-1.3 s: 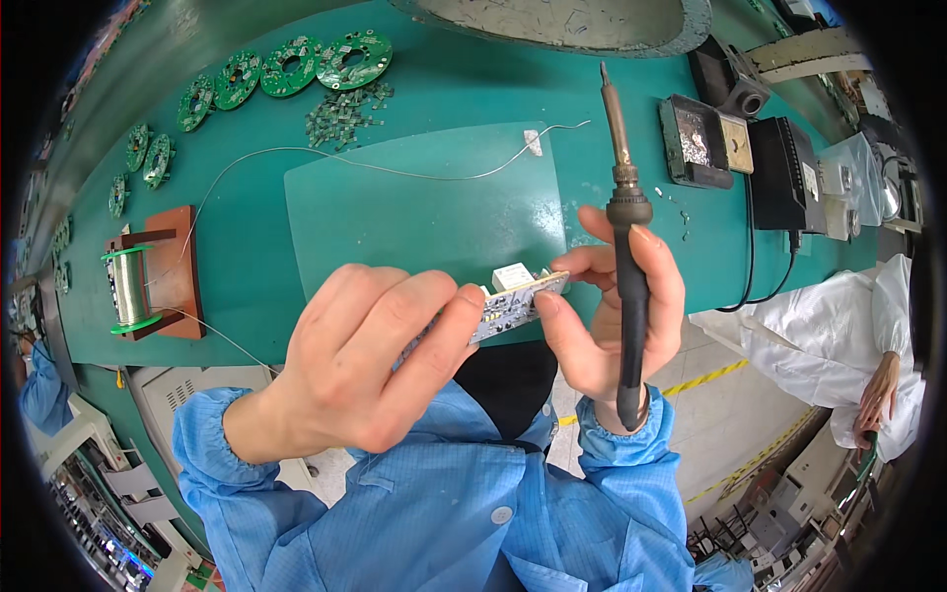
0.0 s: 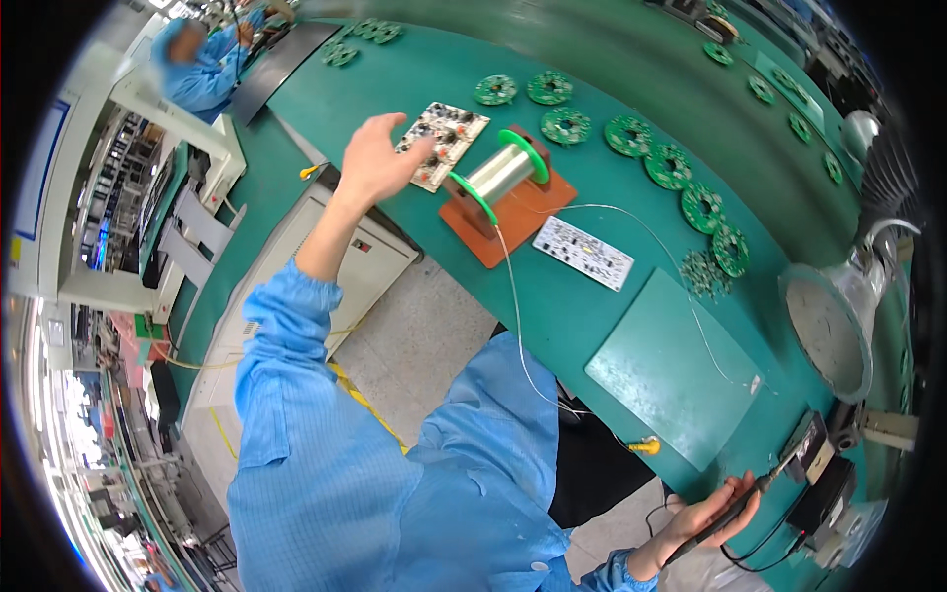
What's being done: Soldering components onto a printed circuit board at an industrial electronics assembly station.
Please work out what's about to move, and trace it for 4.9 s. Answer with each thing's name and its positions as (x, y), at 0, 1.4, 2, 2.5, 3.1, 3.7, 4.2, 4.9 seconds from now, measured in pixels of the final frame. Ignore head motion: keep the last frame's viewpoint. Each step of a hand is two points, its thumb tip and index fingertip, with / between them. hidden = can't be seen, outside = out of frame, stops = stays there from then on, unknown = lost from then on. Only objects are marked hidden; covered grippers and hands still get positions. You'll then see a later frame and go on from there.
soldering iron: (735, 508) (778, 558) (763, 572) (764, 572) outside (774, 587) (787, 532) (841, 471)
circuit board panel: (441, 145) (696, 500) (713, 505) (719, 511) (712, 551) (742, 548) (727, 508) (682, 444)
red arrow sticker: hidden (718, 512) (716, 506) (729, 505) (783, 493) (823, 478) hidden hidden
left hand: (432, 149)/(406, 119) (653, 505)/(730, 466) (694, 492)/(708, 491) (709, 493)/(723, 488) (805, 426)/(806, 419) (790, 489)/(798, 485) (687, 486)/(721, 483) (647, 423)/(694, 423)
right hand: (730, 494)/(757, 489) (631, 577)/(772, 550) (654, 565)/(762, 550) (684, 563)/(762, 562) (643, 590)/outside (671, 587)/outside (690, 578)/(778, 532) (847, 475)/(844, 469)

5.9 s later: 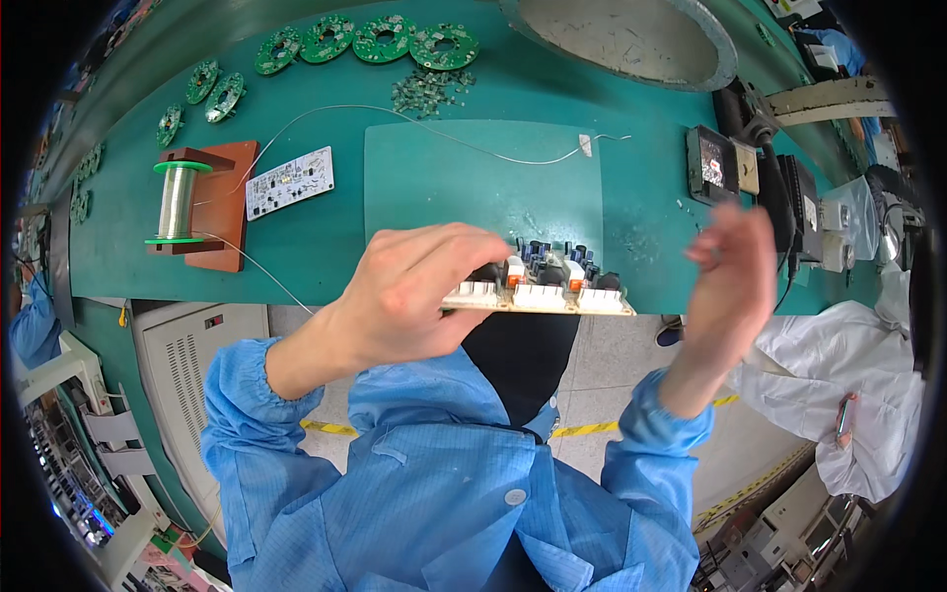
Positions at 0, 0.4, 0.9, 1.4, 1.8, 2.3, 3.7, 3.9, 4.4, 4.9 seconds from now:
circuit board panel: (536, 284) (523, 288) (554, 227) (573, 219) (551, 184) stops
small white circuit board: hidden hidden hidden (451, 189) (452, 196) (497, 263) (486, 240) (463, 247) (453, 239) (474, 225)
left hand: (485, 290)/(505, 256) (501, 304)/(508, 255) (537, 228)/(532, 187) (462, 118)/(463, 98) (395, 90)/(451, 83) (400, 262)/(470, 131) (459, 250)/(444, 248) (432, 259)/(414, 259) (431, 245)/(395, 258) (434, 244)/(408, 240)
right hand: (741, 287)/(734, 211) (540, 313)/(587, 269) (553, 245)/(618, 163) (554, 180)/(629, 119) (501, 268)/(512, 205) (562, 273)/(570, 273) (500, 246)/(496, 219) (473, 258)/(468, 234) (462, 243)/(458, 223) (468, 223)/(464, 201)

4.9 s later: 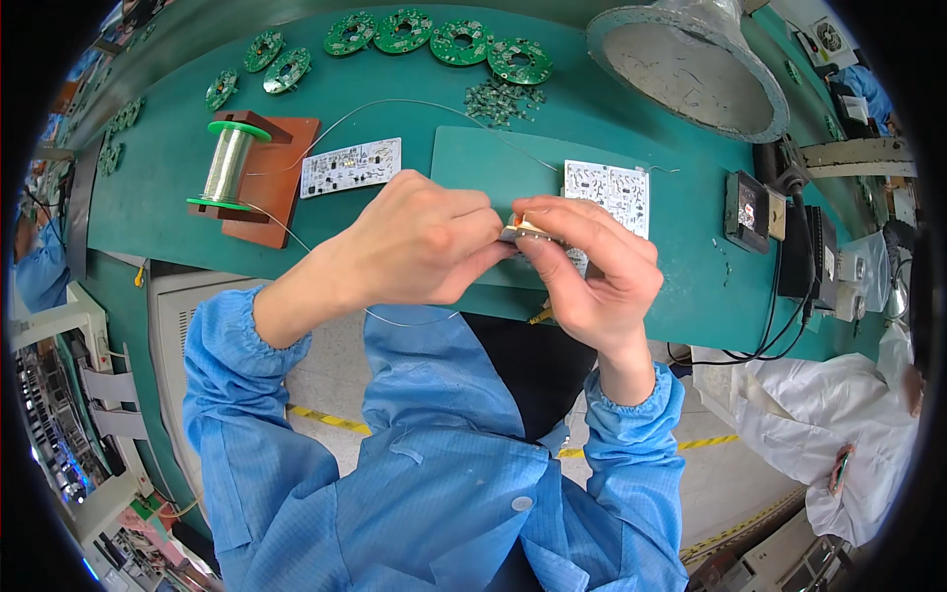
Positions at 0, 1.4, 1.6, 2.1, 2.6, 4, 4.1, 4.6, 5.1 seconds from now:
circuit board panel: (608, 200) (608, 200) (608, 200) (608, 200) (608, 200) (608, 200) (608, 200) (583, 257) (580, 300)
small white circuit board: (536, 240) (492, 213) (494, 207) (445, 235) (470, 253) outside outside outside outside
left hand: (492, 253)/(469, 245) (479, 272)/(483, 191) (476, 282)/(483, 166) (362, 229)/(493, 176) (332, 195)/(537, 210) outside (484, 10)/outside (585, 271)/(600, 224) (554, 303)/(584, 277)
right hand: (532, 237)/(534, 216) (728, 231)/(725, 247) (703, 257)/(698, 253) (621, 298)/(625, 283) (544, 305)/(600, 236) (560, 286)/(659, 211) (564, 274)/(655, 206) (600, 301)/(666, 255) (608, 315)/(631, 303)

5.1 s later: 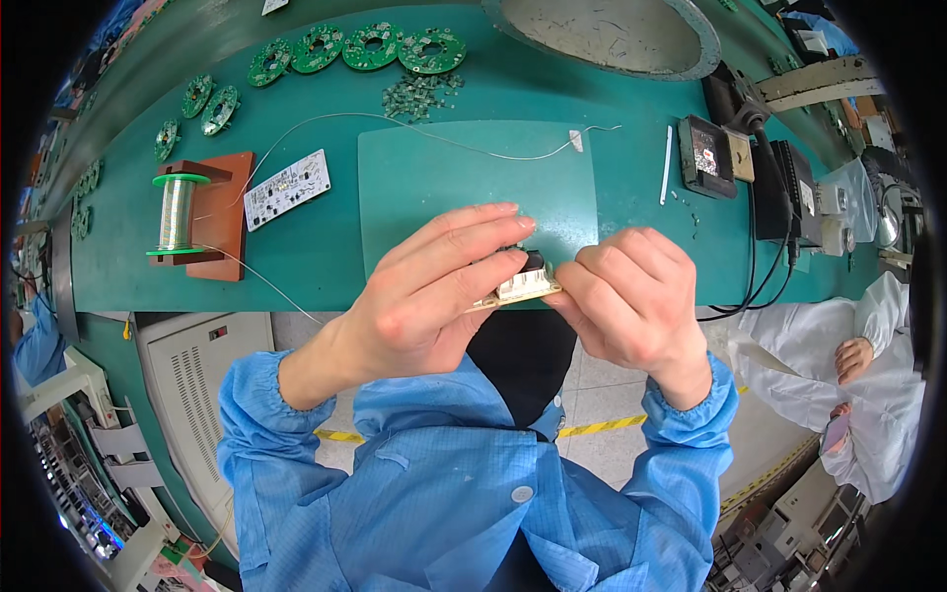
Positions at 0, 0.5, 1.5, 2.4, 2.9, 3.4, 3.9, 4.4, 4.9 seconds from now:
circuit board panel: (518, 281) (511, 269) (519, 204) (482, 203) (482, 203) (504, 191) (494, 256) (479, 311) (487, 289)
small white circuit board: hidden hidden (330, 257) (323, 276) (432, 229) (414, 197) (405, 198) stops
left hand: (496, 288)/(515, 257) (507, 281)/(501, 238) (244, 250)/(300, 131) (205, 245)/(362, 56) (389, 271)/(387, 199) (433, 282)/(396, 214) (467, 255)/(463, 206) (469, 344)/(480, 319) (466, 291)/(455, 286)
right hand: (557, 292)/(577, 275) (555, 276)/(586, 284) (556, 257)/(564, 248) (403, 392)/(405, 279) (518, 264)/(524, 187) (509, 257)/(556, 182) (604, 306)/(578, 203) (531, 309)/(566, 275) (514, 286)/(530, 252)

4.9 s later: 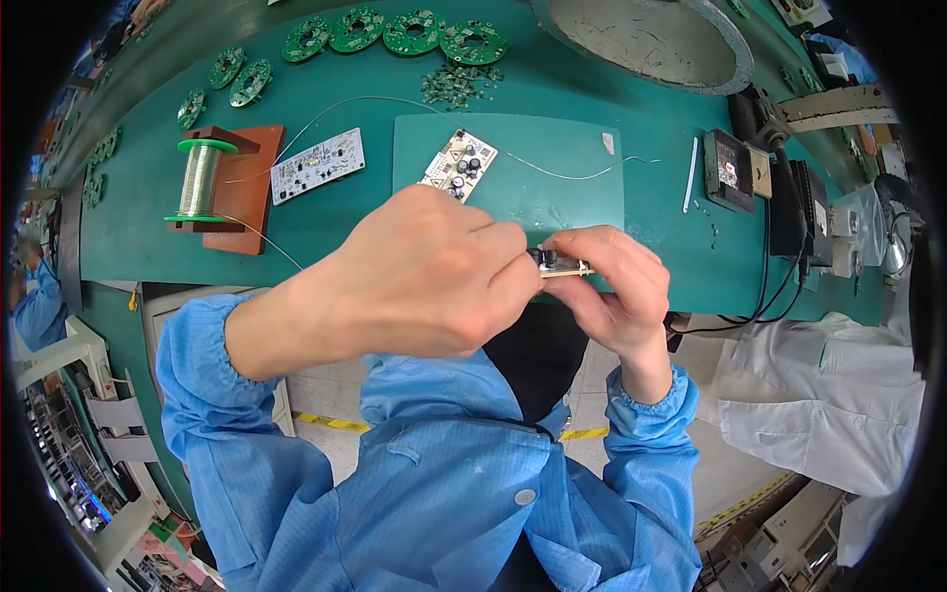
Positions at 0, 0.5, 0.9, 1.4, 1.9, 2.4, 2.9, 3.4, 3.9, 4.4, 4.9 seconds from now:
circuit board panel: (556, 265) (575, 234) (541, 237) (602, 199) (645, 239) (654, 296) (631, 357) (625, 309) (608, 309) (587, 346) (546, 337)
thin circuit board edge strip: hidden hidden hidden (555, 172) hidden hidden hidden (577, 290) (571, 344) (563, 393) (577, 395)
left hand: (498, 278)/(490, 272) (522, 235)/(493, 240) (530, 185)/(502, 192) (510, 167)/(512, 167) (545, 219)/(553, 209) (554, 300)/(517, 296) (541, 368)/(504, 378) (540, 315)/(508, 295) (544, 324)/(509, 318) (537, 376)/(496, 373) (522, 378)/(494, 363)
right hand: (543, 277)/(564, 244) (550, 243)/(563, 215) (547, 192)/(557, 174) (616, 178)/(612, 156) (612, 222)/(613, 201) (594, 302)/(605, 274) (574, 375)/(597, 338) (602, 288)/(614, 268) (589, 303)/(608, 285) (569, 366)/(597, 346) (576, 344)/(594, 320)

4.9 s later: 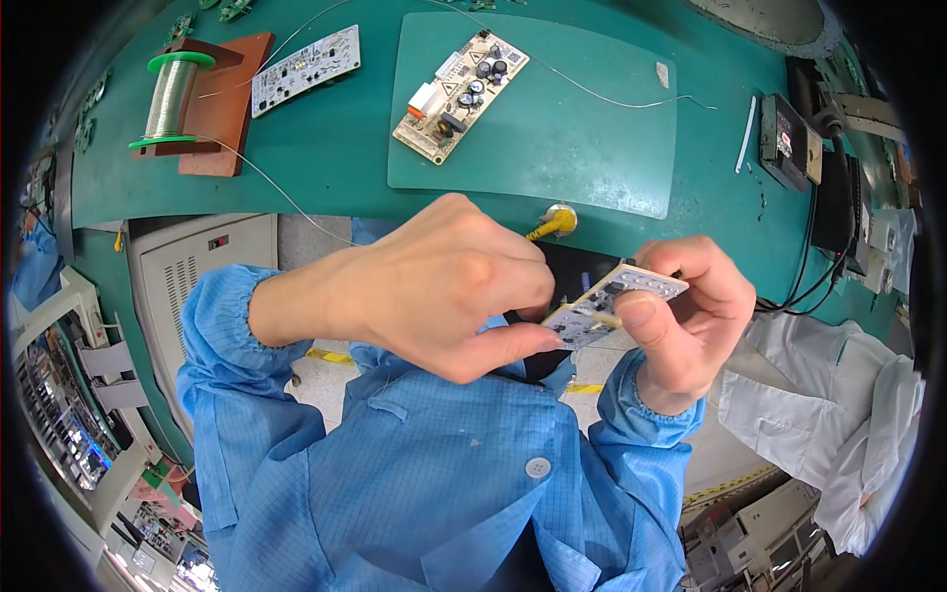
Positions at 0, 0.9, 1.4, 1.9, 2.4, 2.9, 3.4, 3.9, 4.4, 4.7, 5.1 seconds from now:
circuit board panel: (607, 303) (630, 310) (570, 419) (520, 436) (631, 352) (696, 298) outside hidden hidden hidden hidden
thin circuit board edge strip: (746, 133) (746, 133) (746, 133) (746, 133) (746, 133) (746, 133) (746, 133) (746, 133) (731, 110) (704, 148) (607, 262)
thin circuit board edge strip: (611, 376) (627, 376) (555, 464) (526, 467) (710, 183) (758, 125) (758, 125) (758, 125) (734, 144) (708, 175) (573, 311)
left hand: (536, 337)/(504, 315) (555, 362)/(519, 345) (517, 449)/(490, 433) (499, 466)/(471, 458) (653, 232)/(616, 237) (741, 161)/(701, 147) outside unknown
right hand: (615, 307)/(639, 278) (644, 301)/(662, 283) (568, 430)/(597, 410) (524, 424)/(544, 413) (671, 353)/(669, 336) (745, 307)/(735, 273) (732, 183)/(702, 129) (736, 179)/(756, 176) (732, 133)/(748, 123) (758, 166)/(772, 154) (617, 326)/(637, 305)

